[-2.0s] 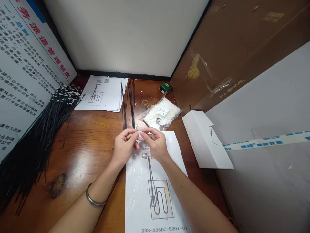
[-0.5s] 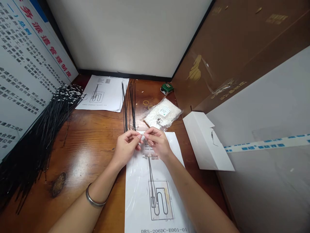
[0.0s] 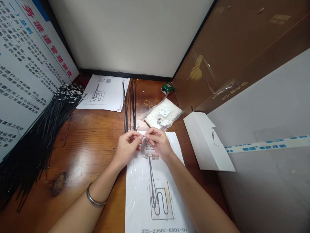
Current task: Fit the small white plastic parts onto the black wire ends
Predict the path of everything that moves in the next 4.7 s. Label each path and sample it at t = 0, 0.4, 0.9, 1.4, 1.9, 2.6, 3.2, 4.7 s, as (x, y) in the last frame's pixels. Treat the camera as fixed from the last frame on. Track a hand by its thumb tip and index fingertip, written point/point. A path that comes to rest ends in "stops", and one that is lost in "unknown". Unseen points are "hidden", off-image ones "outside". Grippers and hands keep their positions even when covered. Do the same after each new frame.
left hand: (145, 136)/(143, 139) (145, 138)/(143, 141) (145, 142)/(142, 144) stops
right hand: (145, 135)/(148, 137) (145, 137)/(148, 139) (145, 142)/(147, 143) (144, 140)/(147, 143) (144, 141)/(147, 143) (144, 139)/(147, 142) (143, 140)/(147, 143) (143, 139)/(145, 146)

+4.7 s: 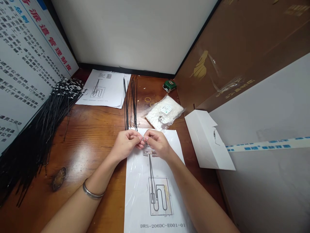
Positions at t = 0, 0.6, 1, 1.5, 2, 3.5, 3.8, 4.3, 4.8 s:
thin black wire: (142, 140) (142, 139) (142, 139) (122, 171) (123, 168) (122, 169) (121, 172) (124, 173) (121, 172)
left hand: (146, 139)/(142, 139) (145, 136)/(143, 137) (145, 135)/(144, 139) (142, 139)/(145, 143) (141, 136)/(143, 139) stops

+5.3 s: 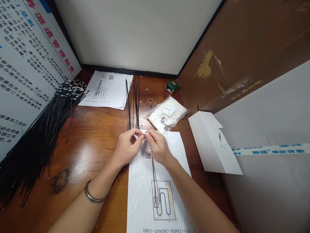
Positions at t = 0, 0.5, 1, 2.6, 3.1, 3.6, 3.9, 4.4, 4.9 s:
thin black wire: hidden hidden hidden (137, 109) (150, 152) (133, 175) (128, 175) (123, 191) (123, 186)
left hand: (143, 136)/(144, 137) (143, 136)/(144, 139) (144, 138)/(146, 138) (133, 123)/(130, 125) (150, 179)/(150, 189) (113, 214)/(107, 221) (148, 139)/(147, 137) (149, 132)/(149, 135) (149, 135)/(148, 140)
right hand: (147, 133)/(146, 142) (146, 135)/(144, 143) (147, 134)/(146, 142) (156, 124)/(151, 129) (149, 135)/(142, 125) (151, 131)/(145, 124) (150, 131)/(150, 114) (169, 123)/(164, 122) (165, 121)/(162, 119)

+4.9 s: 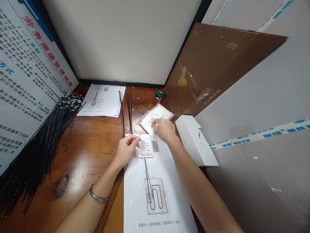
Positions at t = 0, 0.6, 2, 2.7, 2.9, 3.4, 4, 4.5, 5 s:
thin black wire: (120, 184) (119, 184) (122, 181) (123, 180) (123, 179) (125, 179) (125, 180) stops
small white plastic part: hidden hidden hidden (153, 122) (140, 131) (135, 135) (136, 136) stops
left hand: (140, 138)/(140, 143) (140, 139)/(140, 144) (141, 141)/(142, 145) (139, 137)/(139, 138) (136, 136)/(138, 134) stops
right hand: (155, 125)/(153, 125) (153, 124)/(151, 124) (152, 122)/(150, 121) (154, 123)/(152, 122) (143, 131)/(140, 131) (138, 137)/(135, 135) (139, 137)/(134, 135) (138, 137)/(138, 137) (140, 135)/(140, 135)

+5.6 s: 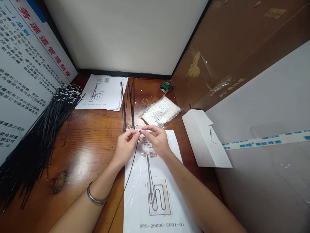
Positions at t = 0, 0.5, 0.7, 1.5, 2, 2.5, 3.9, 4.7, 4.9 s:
left hand: (141, 132)/(142, 135) (142, 131)/(141, 134) (141, 132)/(141, 136) (144, 135)/(142, 136) (142, 134)/(143, 139) (142, 134)/(144, 141) (143, 134)/(144, 139) stops

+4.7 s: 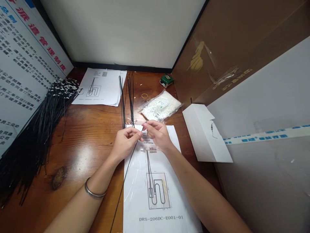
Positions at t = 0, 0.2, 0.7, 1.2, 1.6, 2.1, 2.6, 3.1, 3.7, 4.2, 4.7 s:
left hand: (144, 133)/(142, 137) (143, 132)/(141, 136) (142, 129)/(141, 134) (141, 127)/(141, 130) stops

